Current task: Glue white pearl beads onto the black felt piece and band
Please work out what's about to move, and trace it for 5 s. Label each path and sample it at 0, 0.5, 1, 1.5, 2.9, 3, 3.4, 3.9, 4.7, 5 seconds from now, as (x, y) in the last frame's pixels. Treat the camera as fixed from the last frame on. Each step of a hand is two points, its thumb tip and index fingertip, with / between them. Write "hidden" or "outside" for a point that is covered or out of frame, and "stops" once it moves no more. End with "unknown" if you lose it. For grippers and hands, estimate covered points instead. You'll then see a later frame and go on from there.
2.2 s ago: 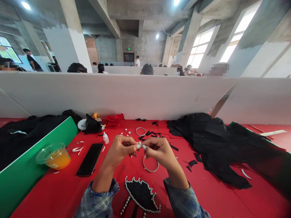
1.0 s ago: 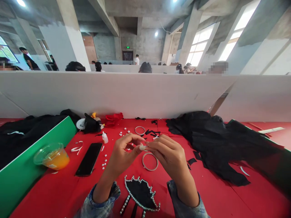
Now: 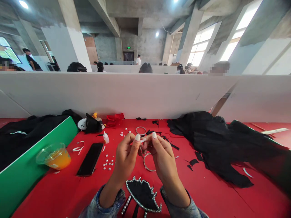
white pearl bead: (141, 141) (142, 141) (144, 138) (143, 141) (123, 136) (123, 137) (133, 136) (139, 139) (135, 135) (138, 136)
left hand: (138, 137)/(139, 148) (140, 140)/(139, 148) (138, 140)/(142, 134) (140, 145)/(145, 139) (118, 136)/(123, 137) (119, 134)/(121, 139) (134, 136)/(134, 134) (138, 140)/(139, 140) (137, 136)/(137, 137) (141, 136)/(137, 140)
right hand: (153, 134)/(145, 144) (146, 140)/(146, 148) (149, 136)/(147, 142) (149, 142)/(142, 145) (143, 135)/(142, 140) (143, 135)/(142, 140) (142, 136)/(142, 139) (140, 138)/(139, 142) (140, 138)/(142, 142) (139, 136)/(141, 141)

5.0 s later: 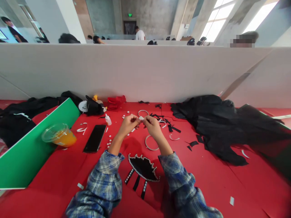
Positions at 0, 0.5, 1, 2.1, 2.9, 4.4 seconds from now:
black felt piece with pearl trim: (143, 168) (143, 168) (143, 168) (143, 168) (143, 168) (143, 178)
red paper sheet: (141, 175) (141, 175) (141, 175) (141, 175) (141, 175) (140, 188)
white pearl bead: (140, 118) (138, 116) (138, 117) (131, 114) (134, 115) (128, 201)
left hand: (144, 118)/(140, 122) (142, 116)/(141, 121) (139, 116)/(139, 121) (132, 114)/(131, 116) (135, 114)/(136, 111) (132, 207)/(134, 204)
right hand: (141, 118)/(143, 123) (142, 115)/(142, 121) (142, 117)/(142, 121) (145, 115)/(146, 117) (148, 114)/(147, 119) (147, 199)/(149, 183)

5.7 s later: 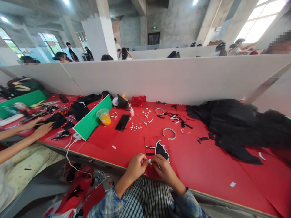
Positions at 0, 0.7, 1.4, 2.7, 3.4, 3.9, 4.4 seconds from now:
left hand: (149, 159)/(147, 161) (148, 162)/(150, 161) (147, 162)/(148, 160) (144, 163)/(146, 153) (143, 166)/(146, 160) (147, 170)/(148, 162) (148, 173)/(147, 167)
right hand: (153, 162)/(151, 165) (150, 160)/(151, 166) (158, 162)/(155, 157) (158, 163)/(155, 157) (154, 165)/(148, 159) (154, 164)/(148, 157) (150, 165)/(150, 165)

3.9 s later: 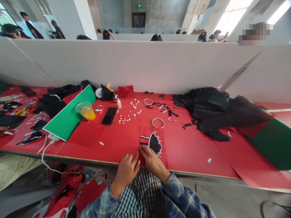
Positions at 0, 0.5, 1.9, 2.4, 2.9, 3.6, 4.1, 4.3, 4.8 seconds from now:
black felt piece with pearl trim: (155, 144) (155, 144) (152, 149) (155, 148) (153, 145) stops
red paper sheet: (152, 146) (152, 146) (150, 151) (151, 152) (150, 148) stops
larger white tape ring: (158, 123) (158, 123) (158, 123) (158, 123) (158, 123) (155, 119) (155, 117) (159, 117) (161, 118)
left hand: (137, 162)/(138, 153) (139, 164)/(137, 159) (134, 160)/(136, 152) (125, 128)/(126, 128) (124, 120)/(127, 118) (125, 109)/(126, 111) (119, 114)/(122, 107) (118, 113)/(120, 108) (130, 118)/(129, 115)
right hand: (144, 155)/(138, 149) (140, 156)/(141, 156) (149, 149)/(145, 136) (164, 157)/(153, 147) (164, 127)/(158, 124) (159, 122)/(157, 123) (157, 119)/(156, 116) (159, 118)/(159, 117) (160, 121)/(159, 115)

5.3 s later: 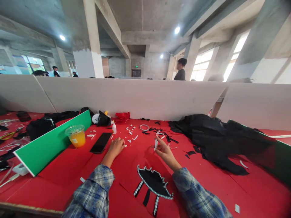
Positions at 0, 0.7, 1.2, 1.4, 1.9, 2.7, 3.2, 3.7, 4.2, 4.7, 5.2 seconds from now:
larger white tape ring: (156, 144) (154, 144) (151, 145) (147, 147) (147, 148) stops
white pearl bead: hidden (129, 147) (135, 144) (140, 146) (144, 146) (146, 148) (145, 150) stops
left hand: (124, 145)/(124, 144) (127, 145)/(127, 144) (134, 143)/(137, 142) (141, 145)/(143, 142) (145, 148)/(145, 143) (145, 150)/(147, 144) (148, 150)/(144, 147) (148, 149)/(146, 147) (149, 149)/(148, 150) (149, 151)/(145, 150) (146, 152)/(148, 150)
right hand: (155, 148)/(154, 135) (154, 145)/(151, 144) (151, 146)/(150, 142) (148, 149)/(148, 150) (148, 149)/(145, 149) (149, 150)/(149, 150) (147, 150)/(148, 152) (148, 150)/(147, 150) (149, 149)/(150, 147) (149, 151)/(148, 146) (149, 152)/(147, 147)

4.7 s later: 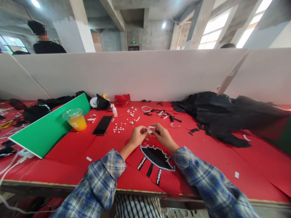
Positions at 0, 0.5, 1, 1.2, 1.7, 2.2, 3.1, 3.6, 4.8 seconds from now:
larger white tape ring: (152, 128) (151, 129) (153, 129) (152, 128) (153, 129) (154, 128) (151, 129) (145, 123) (140, 127)
white pearl bead: (149, 131) (148, 131) (148, 131) (148, 131) (138, 127) hidden hidden hidden hidden
left hand: (153, 131)/(148, 131) (149, 132)/(151, 130) (147, 132)/(150, 130) (147, 132)/(150, 131) (138, 127)/(139, 128) (119, 130)/(121, 129) (123, 131)/(124, 130) (120, 130)/(125, 129) (138, 125)/(140, 125)
right hand: (152, 131)/(151, 127) (152, 132)/(150, 127) (152, 131)/(151, 125) (152, 131)/(150, 125) (156, 131)/(153, 130) (156, 129)/(153, 129) (154, 129)/(153, 129) (146, 123)/(142, 123) (141, 128)/(141, 131)

